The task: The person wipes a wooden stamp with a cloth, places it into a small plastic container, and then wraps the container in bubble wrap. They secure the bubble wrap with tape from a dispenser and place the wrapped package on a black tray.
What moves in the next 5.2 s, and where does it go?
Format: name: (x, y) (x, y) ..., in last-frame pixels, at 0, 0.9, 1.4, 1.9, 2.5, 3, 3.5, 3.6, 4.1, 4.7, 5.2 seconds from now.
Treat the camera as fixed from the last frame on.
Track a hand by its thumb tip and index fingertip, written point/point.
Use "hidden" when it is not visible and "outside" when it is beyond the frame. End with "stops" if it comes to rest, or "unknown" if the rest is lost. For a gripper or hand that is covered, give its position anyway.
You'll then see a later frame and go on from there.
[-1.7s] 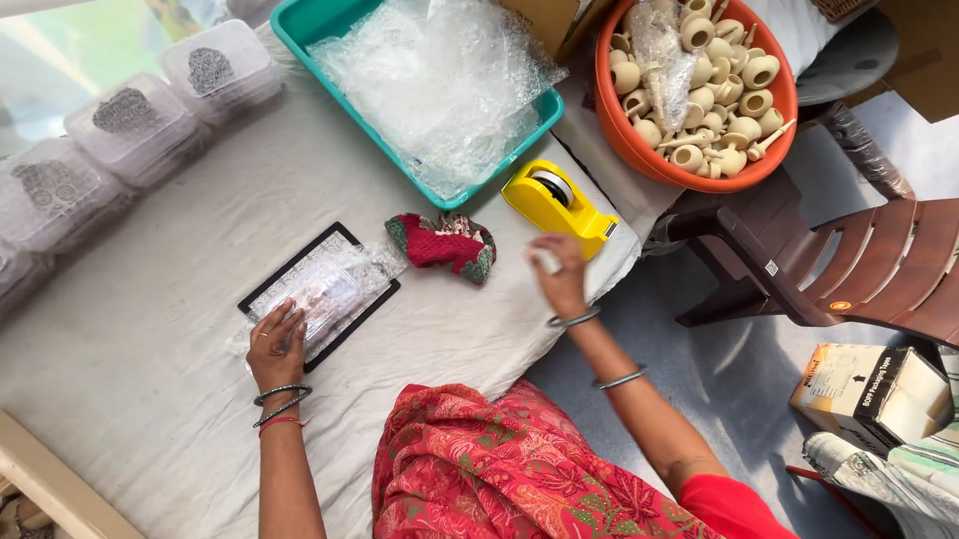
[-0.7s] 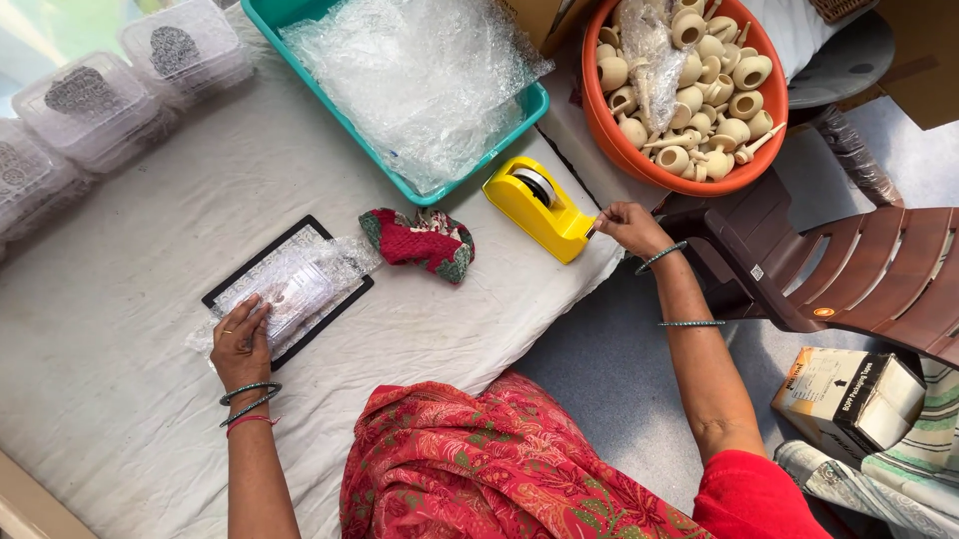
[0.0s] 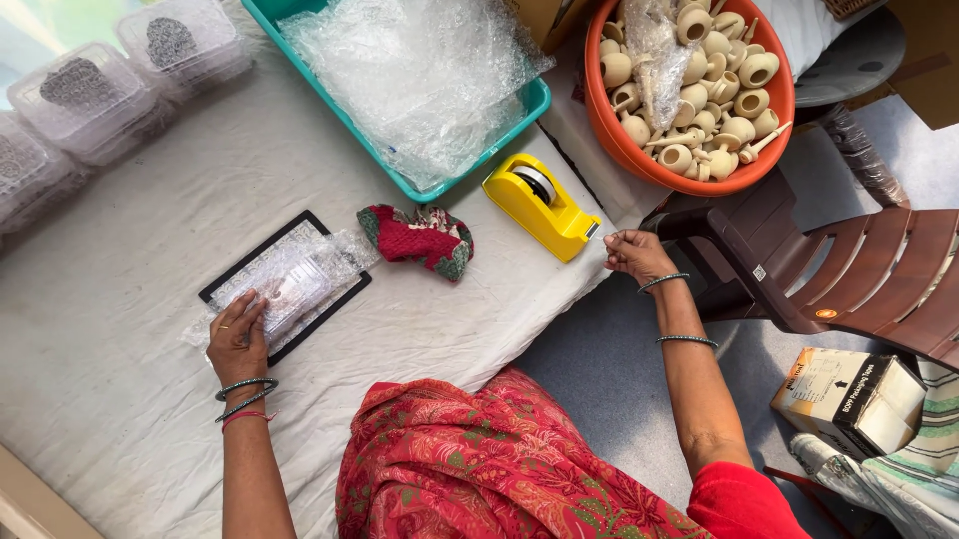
bubble-wrapped plastic container: (286, 289) (284, 308) (292, 307) (292, 310) (293, 311) (295, 312) (293, 314) (294, 312) (297, 310) (288, 311) (281, 319)
strip of clear tape: (602, 235) (315, 285) (303, 298) hidden hidden hidden hidden hidden hidden hidden hidden
left hand: (264, 314)/(266, 301) (273, 322)/(275, 311) (275, 325)/(279, 313) (271, 334)/(278, 301) (301, 328)/(280, 305) (293, 320)/(284, 308) (286, 318)/(284, 309) (286, 316)/(285, 310) (286, 319)/(283, 307) (281, 318)/(281, 305) (312, 316)/(285, 282)
right hand: (605, 240)/(608, 246) (320, 285)/(330, 287) (299, 288)/(315, 294) (302, 297)/(314, 296) (307, 301)/(314, 301) (309, 308)/(321, 312) (312, 299)/(317, 299) (311, 296)/(314, 300) (312, 300)/(323, 302) (354, 303)/(370, 291) (336, 298)/(309, 283)

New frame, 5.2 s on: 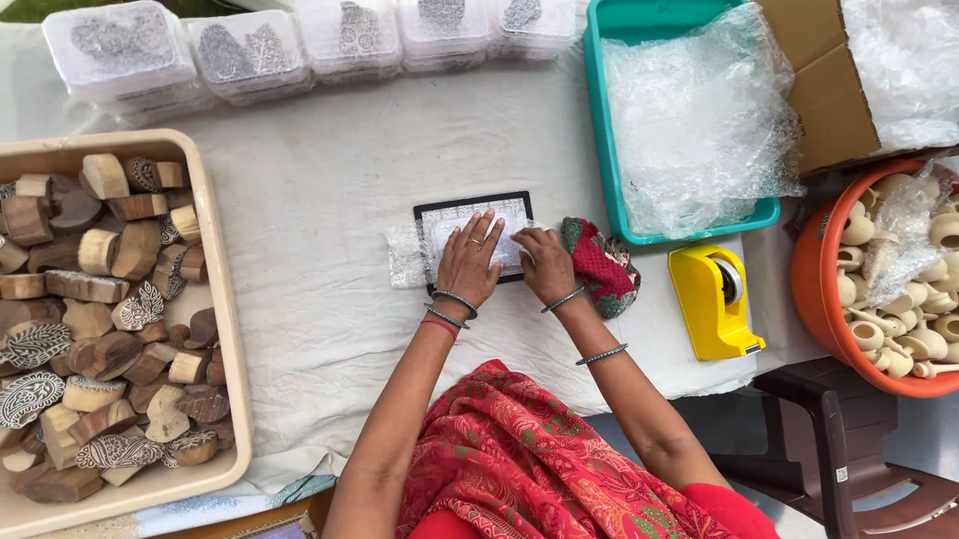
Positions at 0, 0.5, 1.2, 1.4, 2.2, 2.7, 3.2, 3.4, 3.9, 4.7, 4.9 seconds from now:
left hand: (497, 258)/(500, 218) (498, 266)/(506, 228) (507, 266)/(513, 233) (508, 265)/(516, 235) (510, 264)/(520, 236) (509, 263)/(519, 236) (509, 264)/(520, 237) (508, 264)/(521, 235) (509, 265)/(518, 232) (506, 268)/(508, 228) (507, 266)/(509, 227)
right hand: (525, 255)/(515, 230) (541, 271)/(547, 257) (529, 248)/(544, 226) (537, 235)/(560, 222) (535, 225)/(540, 221) (542, 244)/(536, 209) (532, 229)/(549, 208) (525, 237)/(542, 227) (529, 228)/(542, 236) (509, 232)/(515, 234) (518, 238)/(522, 239)

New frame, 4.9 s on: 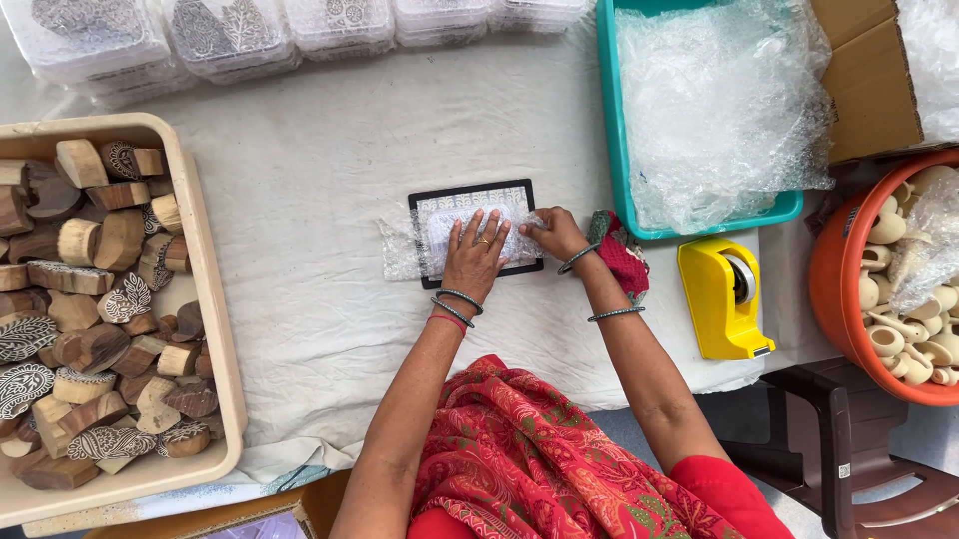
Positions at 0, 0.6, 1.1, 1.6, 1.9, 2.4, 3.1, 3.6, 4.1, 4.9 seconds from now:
left hand: (507, 260)/(509, 221) (506, 261)/(508, 221) (508, 261)/(511, 222) (506, 261)/(509, 220) (507, 260)/(510, 220) (506, 260)/(509, 220) (485, 259)/(489, 206) (494, 225)/(476, 204) (471, 219)/(471, 218) (469, 217)/(467, 214)
right hand: (519, 231)/(523, 232) (515, 204)/(522, 208) (520, 213)/(535, 226) (526, 247)/(529, 230) (523, 242)/(528, 238) (522, 226)/(532, 213) (497, 231)/(507, 217) (469, 286)/(475, 238) (525, 221)/(524, 196) (491, 236)/(489, 207)

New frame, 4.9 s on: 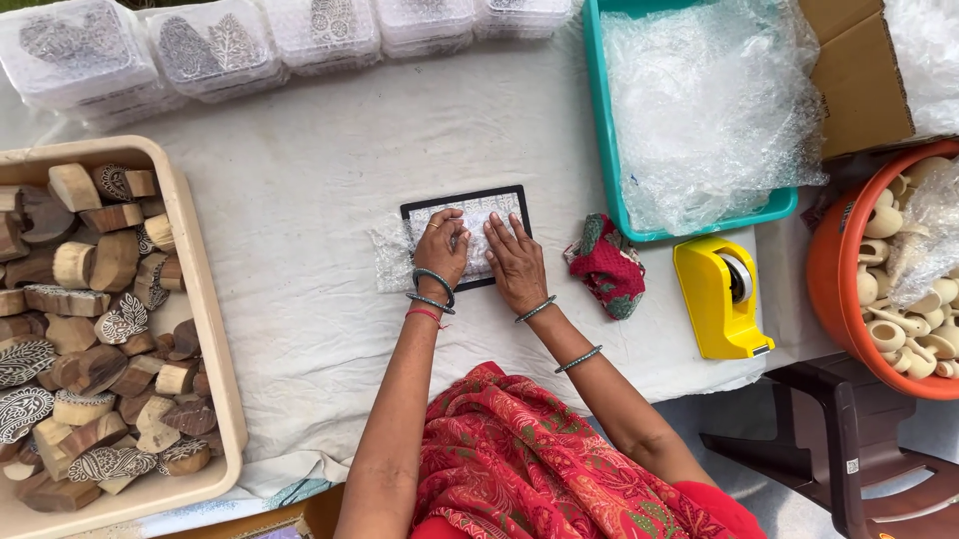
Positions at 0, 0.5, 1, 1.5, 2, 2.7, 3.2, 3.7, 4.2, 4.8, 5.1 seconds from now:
strip of clear tape: hidden hidden hidden hidden hidden hidden hidden (758, 348) (644, 300) (495, 237) (478, 233)
left hand: (466, 233)/(464, 231) (479, 272)/(476, 240) (481, 271)/(477, 232) (482, 273)/(478, 233) (485, 276)/(482, 233) (476, 253)/(476, 236) (464, 253)/(464, 234) (467, 253)/(465, 233) (474, 255)/(472, 235) (481, 263)/(479, 246) (482, 265)/(479, 249)
right hand: (488, 252)/(485, 223) (484, 251)/(484, 219) (493, 245)/(489, 215) (497, 269)/(492, 237) (500, 257)/(482, 224) (813, 335)/(811, 327) (745, 317)/(740, 315) (762, 355)/(762, 362) (784, 376)/(794, 369) (501, 231)/(505, 233) (478, 224)/(486, 226)

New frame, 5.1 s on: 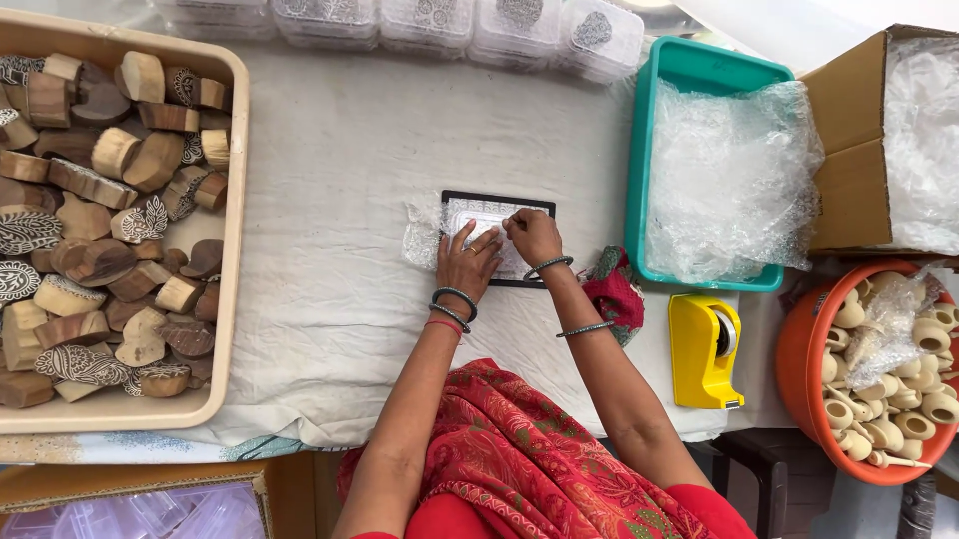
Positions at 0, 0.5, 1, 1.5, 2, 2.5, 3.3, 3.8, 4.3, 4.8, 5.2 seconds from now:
left hand: (500, 258)/(500, 244) (501, 260)/(500, 242) (498, 259)/(496, 244) (471, 245)/(478, 232) (441, 273)/(427, 235) (441, 246)/(438, 236) (413, 211)/(402, 203) (438, 240)/(392, 223) (432, 230)/(434, 225) (436, 222)/(432, 199) (435, 220)/(430, 206)
right hand: (504, 220)/(509, 225) (505, 226)/(511, 227) (502, 233)/(536, 240) (496, 274)/(501, 238) (489, 275)/(500, 237) (489, 270)/(499, 237) (463, 282)/(461, 242) stops

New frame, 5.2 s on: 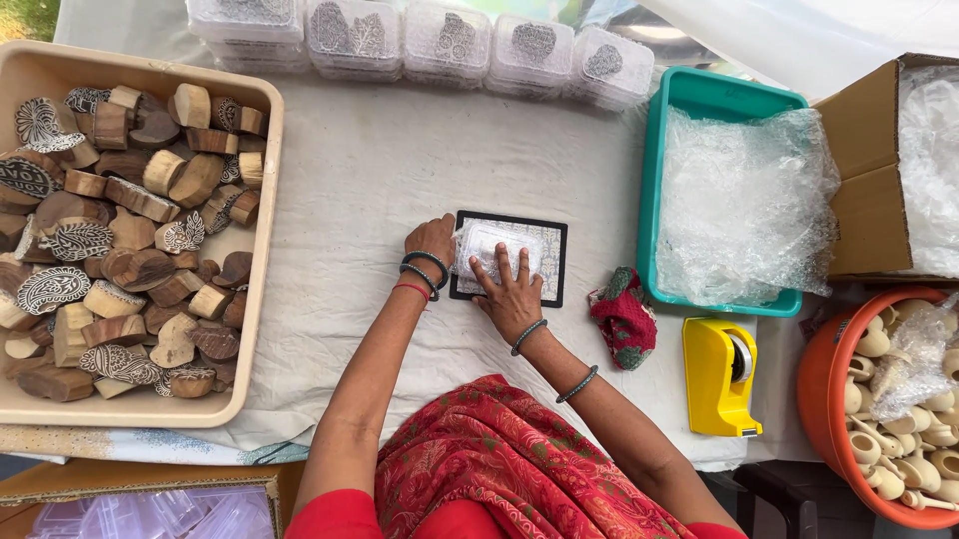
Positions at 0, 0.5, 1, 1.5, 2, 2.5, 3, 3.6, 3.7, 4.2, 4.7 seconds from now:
left hand: (452, 241)/(447, 228) (443, 237)/(456, 234) (449, 245)/(446, 235) (447, 247)/(446, 240) (445, 250)/(449, 244) (463, 242)/(465, 235) (453, 227)/(454, 218) (489, 274)/(469, 233) (490, 271)/(476, 233) stops
right hand: (475, 301)/(472, 259) (482, 297)/(474, 259) (473, 282)/(469, 263) (469, 282)/(463, 240) (458, 262)/(466, 240) (477, 256)/(473, 241) (481, 252)/(486, 247) (487, 249)/(489, 246) (488, 249)/(489, 244) (527, 270)/(523, 254) (515, 268)/(488, 240)

